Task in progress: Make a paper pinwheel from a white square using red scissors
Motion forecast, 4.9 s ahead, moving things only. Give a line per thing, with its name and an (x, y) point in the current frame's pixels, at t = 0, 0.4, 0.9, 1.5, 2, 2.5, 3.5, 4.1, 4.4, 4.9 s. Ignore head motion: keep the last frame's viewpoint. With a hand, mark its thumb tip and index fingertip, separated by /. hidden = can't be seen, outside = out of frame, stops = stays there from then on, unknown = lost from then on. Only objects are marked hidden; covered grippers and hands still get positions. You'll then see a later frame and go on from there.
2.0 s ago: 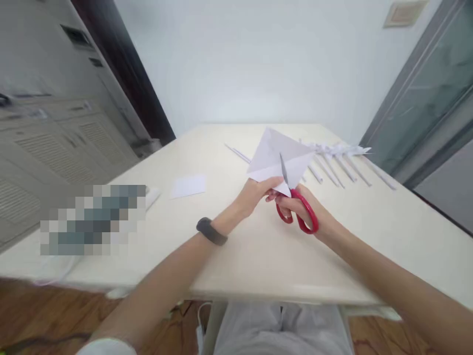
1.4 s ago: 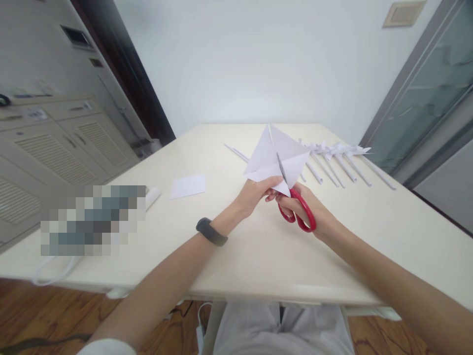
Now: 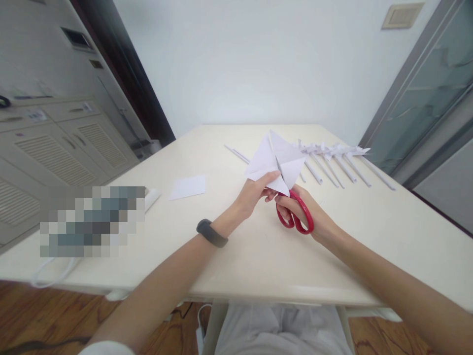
red-handled scissors: (290, 196) (290, 194) (288, 195) (283, 203) (296, 190) (313, 174) (303, 186) (305, 180) stops
creased white paper square: (276, 162) (271, 160) (271, 157) (256, 144) (271, 179) (273, 165) (276, 172) (278, 169) (290, 163) (277, 168)
left hand: (280, 173)/(276, 185) (275, 170)/(272, 179) (275, 169)/(274, 178) (258, 158)/(253, 168) (277, 177)/(271, 185) (272, 174)/(269, 179) (274, 175)/(278, 172) (263, 151)/(267, 171) (288, 177)/(281, 190) (294, 188)/(286, 202)
right hand: (281, 202)/(284, 204) (278, 200)/(284, 198) (279, 192)/(275, 201) (273, 206)/(271, 207) (288, 187)/(283, 188) (309, 167)/(308, 179) (291, 186)/(295, 190) (293, 182)/(297, 183) (301, 176)/(305, 181) (294, 180)/(299, 179)

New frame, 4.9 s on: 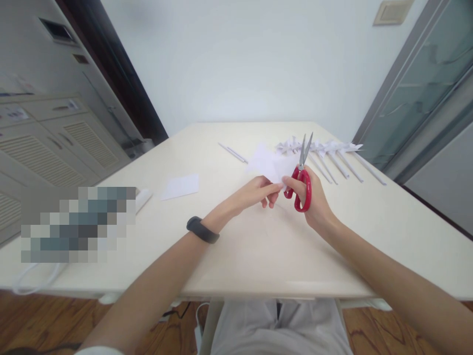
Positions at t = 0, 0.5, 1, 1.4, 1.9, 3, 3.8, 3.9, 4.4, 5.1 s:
red-handled scissors: (300, 177) (290, 184) (281, 196) stops
creased white paper square: (270, 166) (256, 146) (261, 147) (262, 148) (262, 148) (265, 146) (264, 148) (266, 148) stops
left hand: (286, 185)/(279, 199) (265, 166)/(264, 180) (269, 170)/(269, 188) (267, 175)/(264, 190) (267, 174)/(264, 190) (272, 175)/(266, 190) stops
right hand: (287, 177)/(292, 176) (278, 185)/(275, 184) (268, 197)/(268, 203) (269, 197)/(272, 205) (269, 198)/(271, 204) (269, 200)/(269, 202) stops

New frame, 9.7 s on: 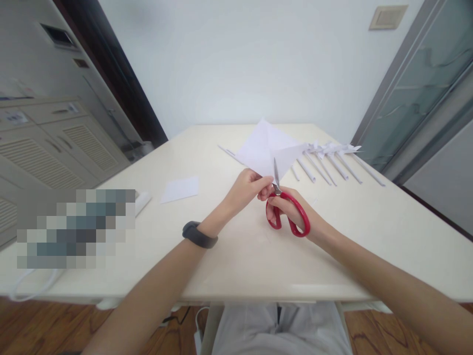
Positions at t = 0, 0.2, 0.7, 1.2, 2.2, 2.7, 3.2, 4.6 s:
right hand: (271, 204)/(267, 206) (269, 203)/(267, 207) (270, 204)/(266, 205) (270, 204)/(268, 206) (271, 204)/(271, 209) (272, 204)/(272, 211) (272, 204)/(274, 216) (272, 203)/(268, 207)

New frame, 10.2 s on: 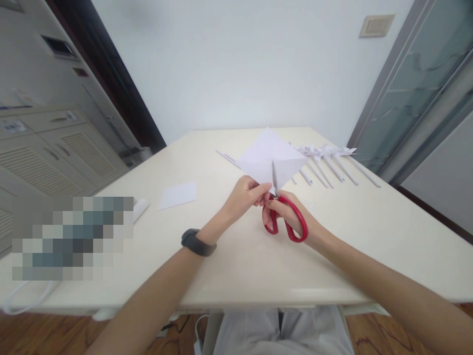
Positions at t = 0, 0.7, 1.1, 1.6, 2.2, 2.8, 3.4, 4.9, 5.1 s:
left hand: (271, 186)/(263, 205) (272, 187)/(265, 205) (273, 188)/(265, 206) (273, 188)/(265, 205) (273, 189)/(266, 204) (271, 183)/(264, 196) stops
right hand: (267, 206)/(266, 212) (267, 208)/(265, 217) (269, 208)/(266, 220) (269, 208)/(267, 221) (268, 208)/(266, 217) (268, 206)/(261, 204) (268, 207)/(261, 197) stops

